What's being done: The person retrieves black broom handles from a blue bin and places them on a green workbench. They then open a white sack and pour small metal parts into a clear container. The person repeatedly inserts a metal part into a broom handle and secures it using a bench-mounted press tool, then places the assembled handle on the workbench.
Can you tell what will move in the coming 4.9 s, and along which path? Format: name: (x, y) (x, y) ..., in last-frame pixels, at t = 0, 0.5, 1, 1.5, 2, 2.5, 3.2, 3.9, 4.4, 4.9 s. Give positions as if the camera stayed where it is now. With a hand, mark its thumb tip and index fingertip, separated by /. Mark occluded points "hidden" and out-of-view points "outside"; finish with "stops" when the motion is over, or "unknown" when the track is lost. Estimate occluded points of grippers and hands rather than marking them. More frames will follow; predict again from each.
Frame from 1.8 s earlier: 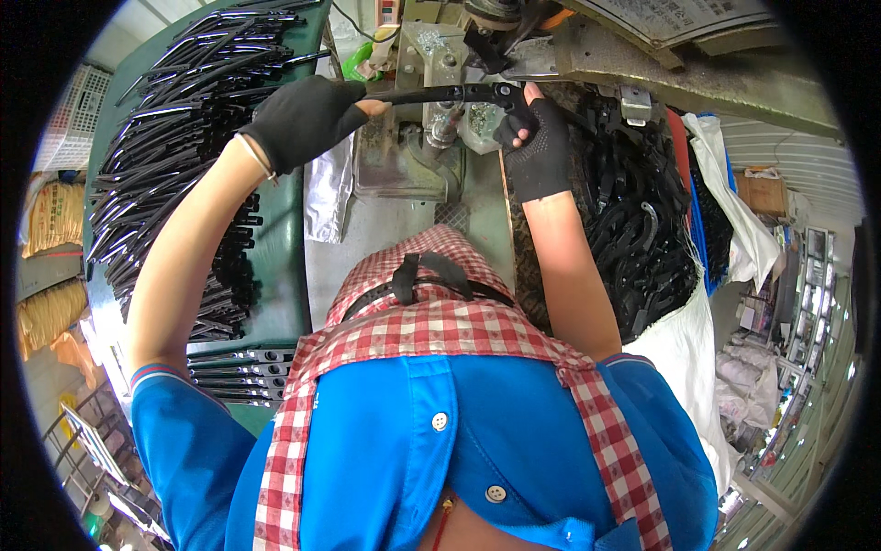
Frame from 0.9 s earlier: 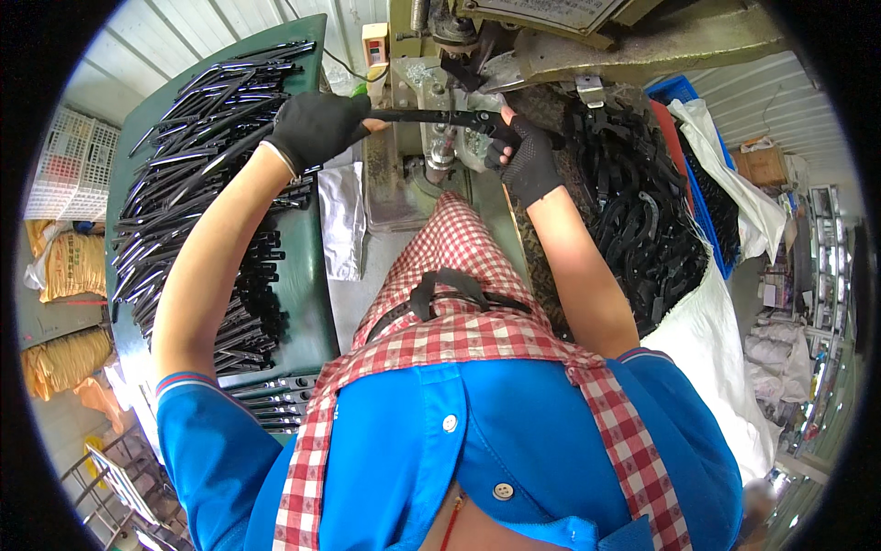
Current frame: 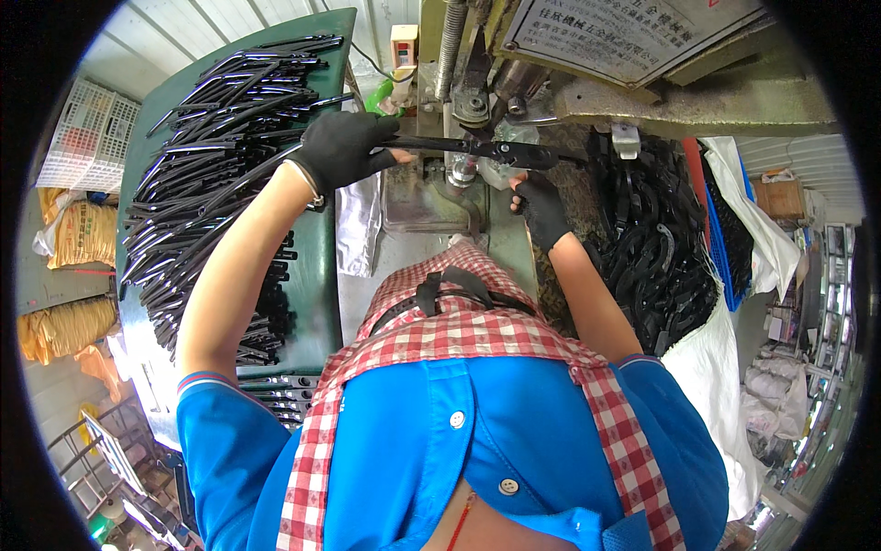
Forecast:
black bent handle with end bracket: (402, 142) (348, 215) (284, 450) (279, 427) (269, 430) stops
black bent metal handle: hidden hidden hidden hidden hidden (196, 212) (220, 198) (391, 209) (395, 224) (372, 203)
black curved lever bracket: hidden hidden hidden hidden hidden hidden (630, 170) (587, 185) (542, 217) (524, 198)
left hand: (401, 158)/(388, 133) (334, 225)/(337, 212) (268, 450)/(268, 443) (262, 418)/(253, 425) (200, 256)/(195, 249) (169, 215)/(165, 196) (203, 225)/(205, 197) (408, 219)/(382, 221) (403, 233)/(374, 227) (288, 221)/(275, 226)
right hand: (513, 181)/(513, 182) (496, 157)/(494, 156) (500, 146)/(503, 139) (514, 119)/(513, 122) (496, 126)/(492, 116) (540, 200)/(540, 198) (629, 161)/(625, 155) (653, 182)/(646, 175) (539, 234)/(543, 193) (523, 221)/(530, 194)

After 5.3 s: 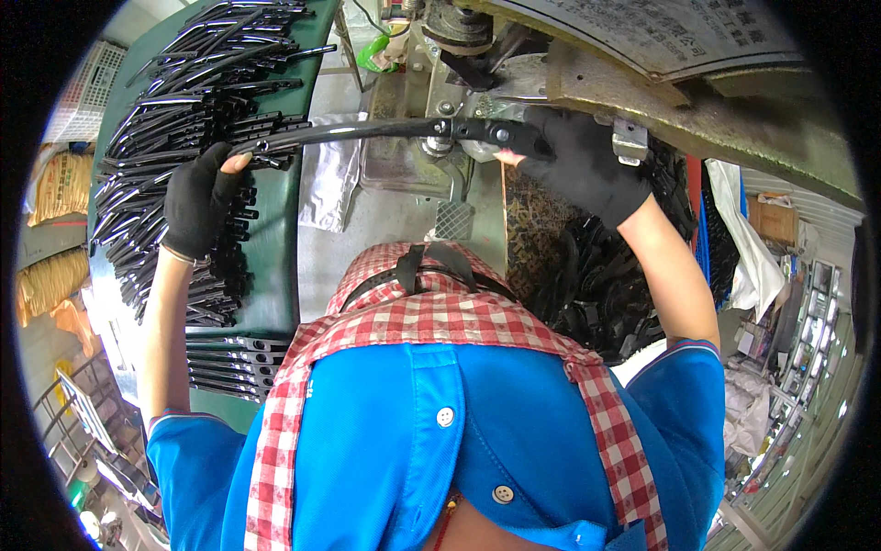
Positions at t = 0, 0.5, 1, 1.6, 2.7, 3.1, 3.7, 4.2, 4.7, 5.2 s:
black bent metal handle: (337, 131) (353, 99) (326, 95) (310, 103) (215, 404) (224, 406) (206, 395) stops
black curved lever bracket: (509, 135) (513, 116) (506, 121) (508, 133) (282, 397) (295, 408) (263, 407) stops
black bent metal handle: hidden hidden hidden hidden hidden hidden hidden hidden (162, 162) (143, 168)
left hand: (247, 153)/(234, 164) (260, 115)/(246, 123) (332, 110)/(333, 79) (347, 111)/(350, 90) (215, 404)/(219, 400) (243, 392)/(236, 398) (165, 256)/(156, 246) (174, 177)/(168, 164) (144, 185)/(141, 165) (106, 206)/(111, 173)
right hand: (503, 164)/(513, 131) (498, 140)/(508, 112) (491, 150)/(515, 132) (470, 186)/(471, 178) (488, 120)/(496, 119) (495, 114)/(499, 113) (496, 114)/(500, 114) (485, 108)/(481, 106) (473, 103)/(474, 110) (537, 133)/(543, 122)

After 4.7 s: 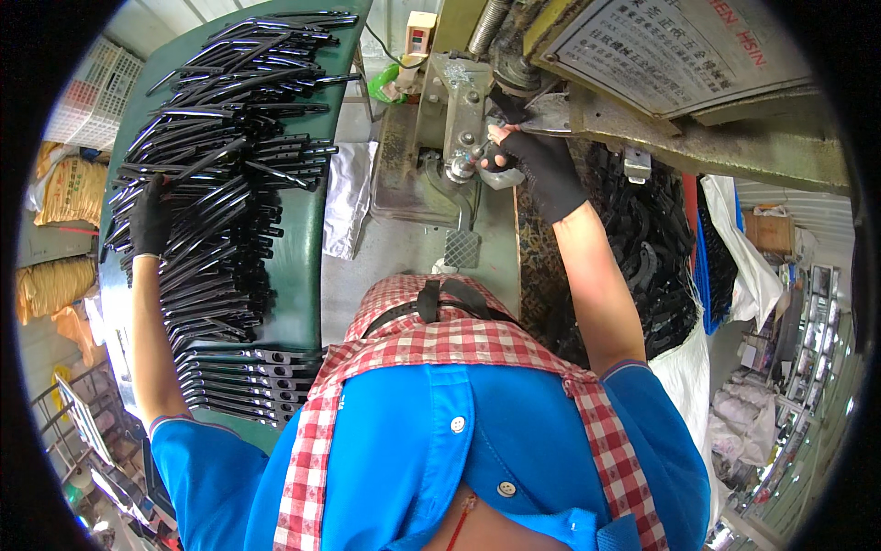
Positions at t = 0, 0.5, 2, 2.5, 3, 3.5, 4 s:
black bent metal handle: (186, 172) (183, 166) (372, 211) (380, 175) (383, 120) (379, 119) (367, 131)
black curved lever bracket: hidden hidden (509, 217) (511, 172) (524, 144) (525, 146) (528, 160)
left hand: (166, 193)/(164, 172) (127, 207)/(136, 174) (347, 219)/(323, 207) (366, 188)/(340, 183) (374, 128)/(352, 118) (383, 123)/(368, 110) (397, 141)/(403, 125)
right hand: (499, 133)/(499, 140) (547, 162)/(553, 152) (521, 206)/(521, 209) (523, 162)/(529, 160) (538, 146)/(533, 125) (517, 130)/(532, 154) (505, 204)/(504, 203)

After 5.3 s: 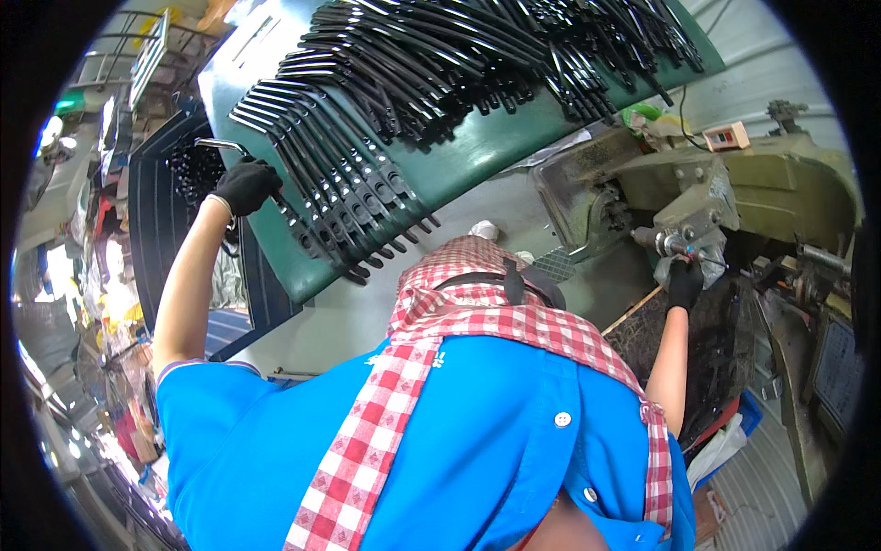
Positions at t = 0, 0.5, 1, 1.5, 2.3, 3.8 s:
black bent metal handle: (273, 190) (281, 174) (348, 184) stops
black curved lever bracket: (322, 252) (326, 248) (344, 241) stops
black bent metal handle: hidden hidden hidden (364, 27) (659, 210) (638, 185)
black curved lever bracket: hidden hidden hidden (684, 423) (692, 355) (690, 312)
left hand: (267, 190)/(273, 190) (298, 190)/(290, 183) (337, 76)/(352, 55) (322, 20)/(336, 5) (651, 216)/(656, 188) (592, 118)/(564, 105)
right hand: (681, 257)/(682, 253) (737, 271)/(736, 267) (700, 265)/(704, 258) (689, 413)/(705, 416) (709, 408)/(717, 395) (673, 321)/(691, 313)

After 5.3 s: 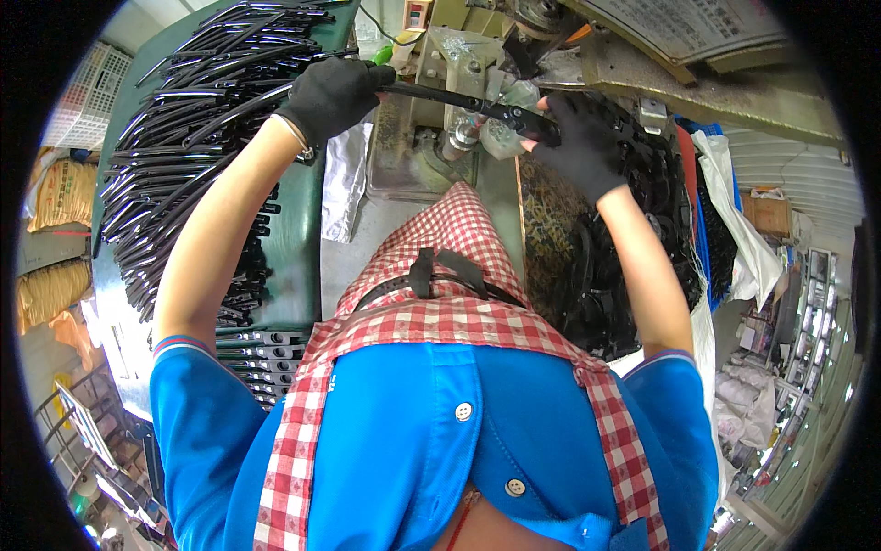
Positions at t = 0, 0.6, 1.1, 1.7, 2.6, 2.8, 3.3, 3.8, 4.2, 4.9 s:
black bent metal handle: (365, 84) (385, 76) (210, 245) (229, 411) (243, 390) stops
black curved lever bracket: (529, 123) (544, 115) (340, 197) (306, 416) (292, 406) stops
black bent metal handle: hidden hidden hidden hidden hidden hidden hidden (152, 197) (219, 149) (396, 153)
black curved lever bracket: hidden hidden hidden hidden hidden hidden hidden (639, 176) (658, 171) (579, 145)
left hand: (377, 96)/(384, 80) (424, 100)/(449, 70) (242, 239)/(249, 216) (235, 402)/(234, 395) (195, 264)/(194, 254) (201, 257)/(200, 246) (177, 199)/(173, 183) (124, 207)/(127, 186) (189, 179)/(199, 149) (407, 166)/(371, 165)
right hand: (530, 140)/(547, 113) (497, 184)/(499, 176) (494, 127)/(501, 123) (503, 116)/(509, 115) (508, 88)/(507, 90) (508, 92)/(508, 92) (518, 122)/(519, 115) (626, 172)/(633, 170) (650, 160)/(655, 163) (638, 133)/(619, 119)

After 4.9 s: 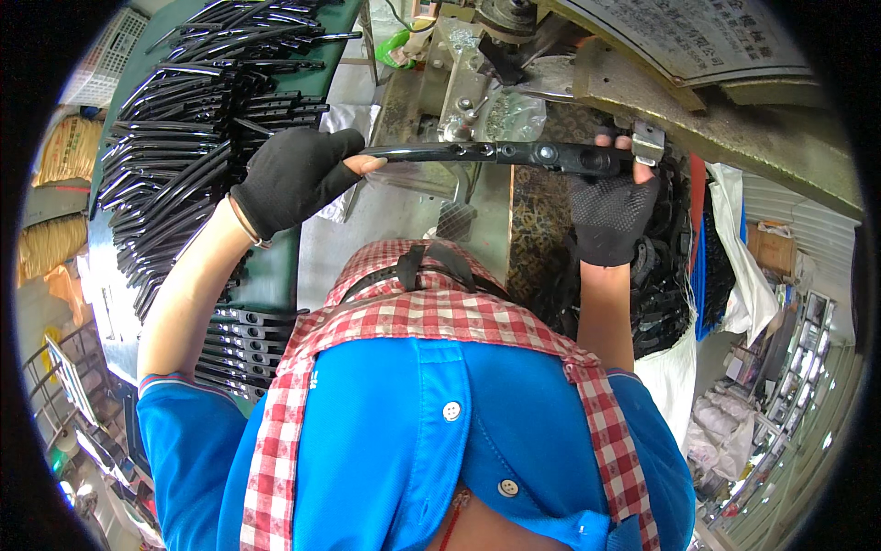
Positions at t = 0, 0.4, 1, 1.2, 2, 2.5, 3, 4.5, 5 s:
black bent metal handle: (369, 153) (359, 135) (377, 98) (378, 87) (359, 91) (332, 93) (317, 118) (197, 378) (197, 378)
black curved lever bracket: (571, 158) (526, 151) (528, 115) (530, 114) (528, 125) (519, 122) (530, 111) (270, 393) hidden
left hand: (377, 168)/(345, 162) (365, 149)/(338, 137) (384, 117)/(360, 110) (382, 106)/(366, 93) (404, 105)/(407, 84) (382, 107)/(381, 80) (390, 118)/(412, 94) (172, 238)/(167, 219) (126, 241)/(120, 223)
right hand: (638, 153)/(620, 136) (555, 134)/(527, 149) (554, 108)/(551, 117) (555, 106)/(550, 115) (518, 152)/(512, 156) (495, 121)/(512, 120) (494, 123)/(496, 112) (532, 119)/(520, 106) (599, 184)/(609, 186)

